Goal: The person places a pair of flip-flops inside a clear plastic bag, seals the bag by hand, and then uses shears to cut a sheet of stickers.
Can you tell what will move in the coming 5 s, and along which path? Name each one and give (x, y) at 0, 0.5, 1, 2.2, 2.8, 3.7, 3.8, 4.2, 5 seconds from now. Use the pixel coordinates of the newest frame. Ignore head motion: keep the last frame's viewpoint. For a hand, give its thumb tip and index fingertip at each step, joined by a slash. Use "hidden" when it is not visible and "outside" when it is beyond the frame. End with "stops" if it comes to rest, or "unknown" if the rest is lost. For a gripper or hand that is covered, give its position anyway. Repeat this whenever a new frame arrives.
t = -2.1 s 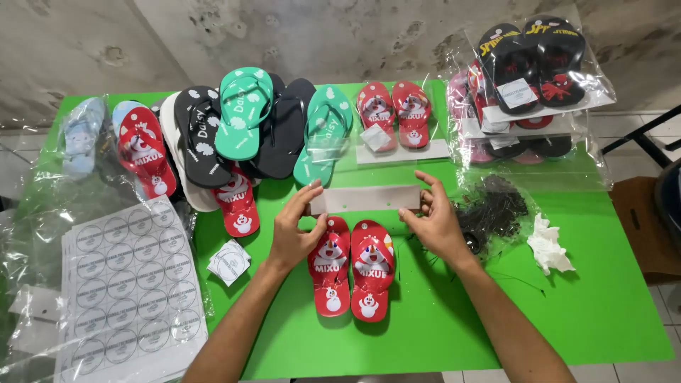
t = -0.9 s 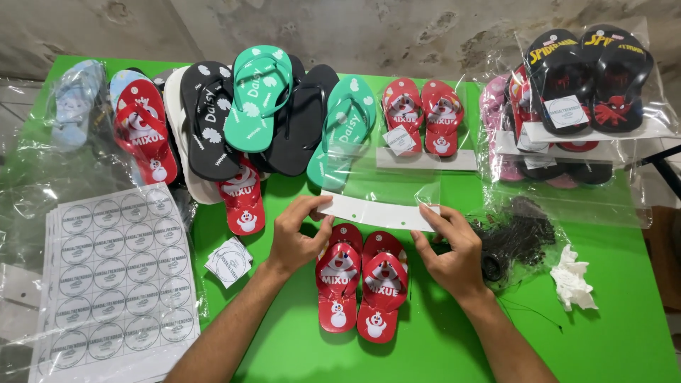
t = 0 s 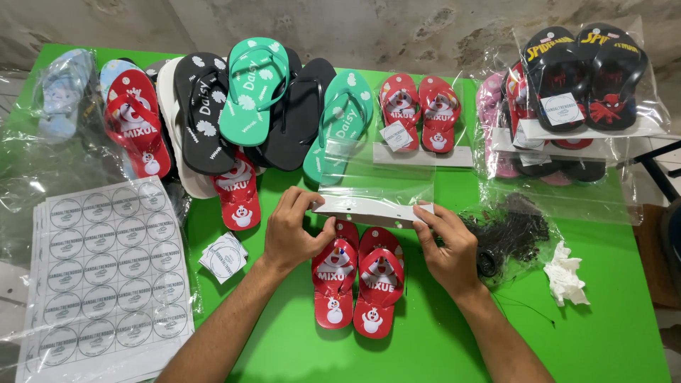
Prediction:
clear plastic bag with white header strip: (376, 185) (373, 184) (372, 183) (299, 184) (296, 193) (312, 200) (312, 202) (328, 218) (350, 233)
pair of red Mixue flip-flops: (356, 277) (356, 277) (356, 277) (356, 277) (358, 282) (365, 297) (366, 297) (369, 292) (369, 281)
left hand: (333, 219)/(322, 203) (320, 215)/(313, 193) (331, 221)/(336, 184) (311, 245)/(320, 165) (311, 249)/(322, 168) (303, 264)/(343, 187) (304, 266)/(344, 187) (308, 284)/(362, 206) (336, 305)/(369, 272)
right hand: (418, 221)/(415, 207) (413, 227)/(411, 207) (421, 229)/(425, 214) (366, 319)/(371, 285) (333, 312)/(346, 275) (381, 326)/(377, 288) (383, 325)/(379, 288) (381, 315)/(375, 281) (373, 310)/(369, 279)

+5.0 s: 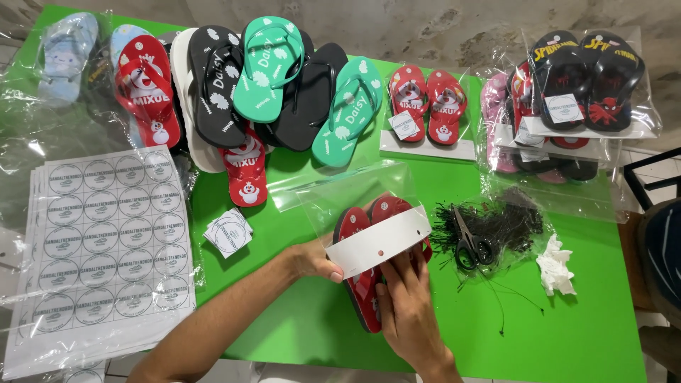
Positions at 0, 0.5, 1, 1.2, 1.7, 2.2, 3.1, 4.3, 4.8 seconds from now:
clear plastic bag with white header strip: (360, 213) (369, 227) (367, 219) (371, 220) (372, 227) (383, 235) (395, 238) (382, 243) (387, 245)
pair of red Mixue flip-flops: (377, 260) (377, 262) (376, 250) (377, 250) (385, 240) (386, 234) (388, 190) (373, 212) (380, 217)
left hand: (344, 280)/(376, 252) (340, 287)/(389, 265) (334, 276)/(395, 248) (352, 291)/(382, 266) (365, 306)/(390, 275) (359, 325)/(371, 301) (361, 350)/(374, 328) (335, 193)/(329, 165) (360, 214)/(363, 185)
right hand: (382, 285)/(380, 255) (372, 298)/(373, 269) (366, 285)/(368, 254) (373, 283)/(372, 246) (380, 278)/(387, 249) (370, 273)/(384, 234) (364, 220)/(383, 183) (346, 277)/(358, 231) (349, 290)/(361, 244)

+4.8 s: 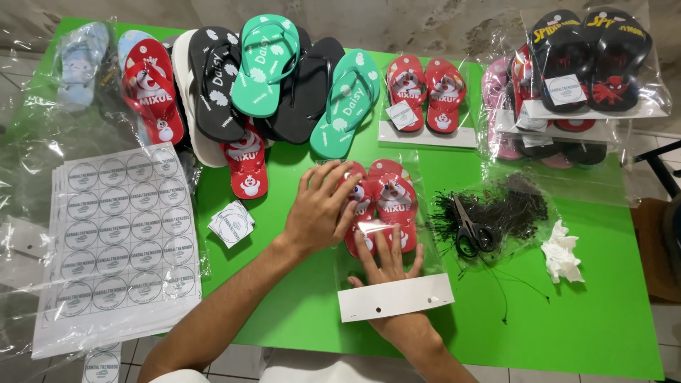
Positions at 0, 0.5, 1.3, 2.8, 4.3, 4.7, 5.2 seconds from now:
small white square logo label: (232, 223) (232, 223) (237, 218) (285, 248) (357, 256) (361, 249) (361, 248)
left hand: (357, 203)/(359, 175) (359, 204)/(364, 176) (246, 239)/(240, 221) (280, 259)/(278, 254) (359, 345)/(361, 339) stops
right hand: (349, 278)/(358, 233) (364, 312)/(357, 295) (373, 335)/(366, 335) (378, 322)/(370, 315) (361, 291)/(361, 258) stops

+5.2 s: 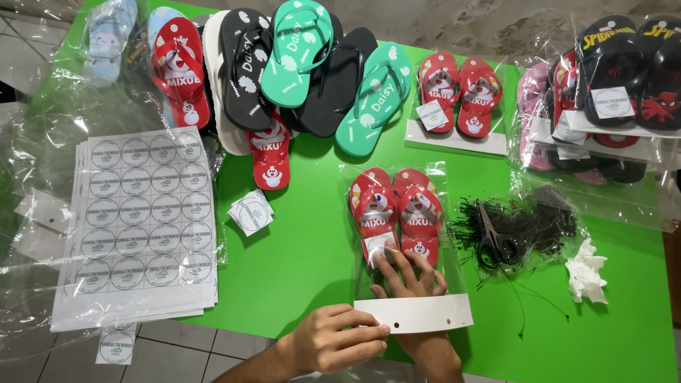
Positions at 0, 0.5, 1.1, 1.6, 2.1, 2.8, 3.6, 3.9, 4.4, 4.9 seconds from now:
clear plastic bag with white header strip: (403, 247) (399, 243) (397, 244) (401, 236) (400, 242) (391, 240) (386, 254) stops
pair of red Mixue flip-flops: (396, 217) (396, 217) (396, 217) (404, 219) (399, 235) (391, 234) (386, 247) stops
small white square logo label: (381, 249) (378, 245) (378, 245) (386, 244) (380, 259) (372, 262) (365, 275) stops
left hand: (382, 348)/(382, 343) (369, 353)/(361, 338) (344, 264)/(340, 245) (343, 267)/(343, 262) (347, 285)/(348, 273) (339, 295)/(334, 249) (325, 269)/(323, 238) (331, 254)/(329, 233) (331, 255)/(324, 241) (332, 262)/(328, 239)
right hand: (374, 288)/(377, 255) (425, 377)/(414, 366) (456, 285)/(462, 263) (453, 292)/(461, 280) (449, 306)/(461, 288) (448, 312)/(452, 282) (444, 281)/(449, 263) (440, 262)/(440, 246) (444, 264)/(451, 252) (454, 245)/(457, 232)

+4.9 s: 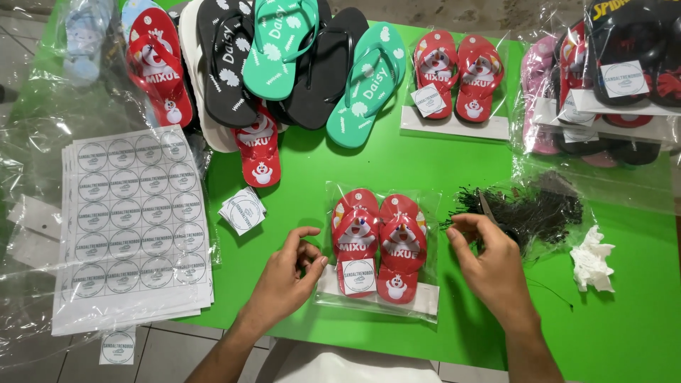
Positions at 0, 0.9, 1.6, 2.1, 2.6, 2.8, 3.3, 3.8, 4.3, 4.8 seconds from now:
clear plastic bag with white header strip: (380, 252) (380, 255) (382, 250) (377, 246) (371, 254) (369, 257) (383, 263) (441, 176) (477, 57) (469, 65)
pair of red Mixue flip-flops: (379, 246) (380, 248) (383, 245) (377, 242) (371, 250) (369, 253) (384, 260) (441, 171) (479, 50) (469, 60)
small white square logo label: (359, 276) (359, 279) (363, 276) (359, 275) (355, 282) (352, 286) (364, 289) (414, 198) (454, 71) (451, 84)
left hand: (324, 259)/(320, 236) (330, 207)/(329, 219) (322, 262)/(313, 269) (318, 292)/(321, 292) (313, 304)/(316, 306) (310, 307)/(313, 304) (319, 306)/(322, 302) (365, 211)/(364, 208) (413, 70)/(412, 74) (404, 84)/(407, 92)
right hand: (451, 238)/(454, 224) (442, 212)/(437, 214) (457, 294)/(460, 294) (433, 300)/(438, 285) (432, 303)/(442, 286) (432, 308)/(444, 289) (442, 321)/(466, 277) (509, 239)/(535, 205) (536, 107)/(529, 80) (522, 116)/(508, 98)

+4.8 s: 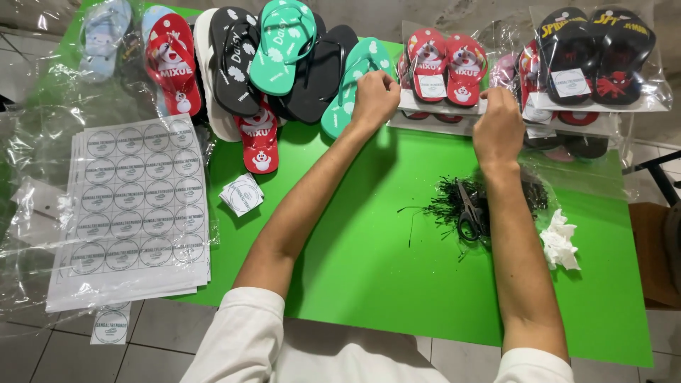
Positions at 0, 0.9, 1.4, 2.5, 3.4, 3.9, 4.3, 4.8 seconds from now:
large clear plastic sleeve: (120, 201) (120, 201) (120, 201) (120, 202) (114, 192) (110, 179) (126, 191) (132, 199)
left hand: (391, 84)/(394, 92) (403, 57)/(388, 60) (321, 125)/(312, 116) (189, 219)/(189, 204) (220, 212)/(194, 203) (191, 203)/(181, 208) (203, 203)/(190, 208) (198, 205)/(191, 214)
right hand: (492, 111)/(479, 95) (428, 129)/(419, 107) (409, 214)/(398, 188) (335, 244)/(329, 240) (243, 267)/(229, 268) (247, 272)/(231, 272) (223, 237)/(220, 239) (195, 229)/(205, 233)

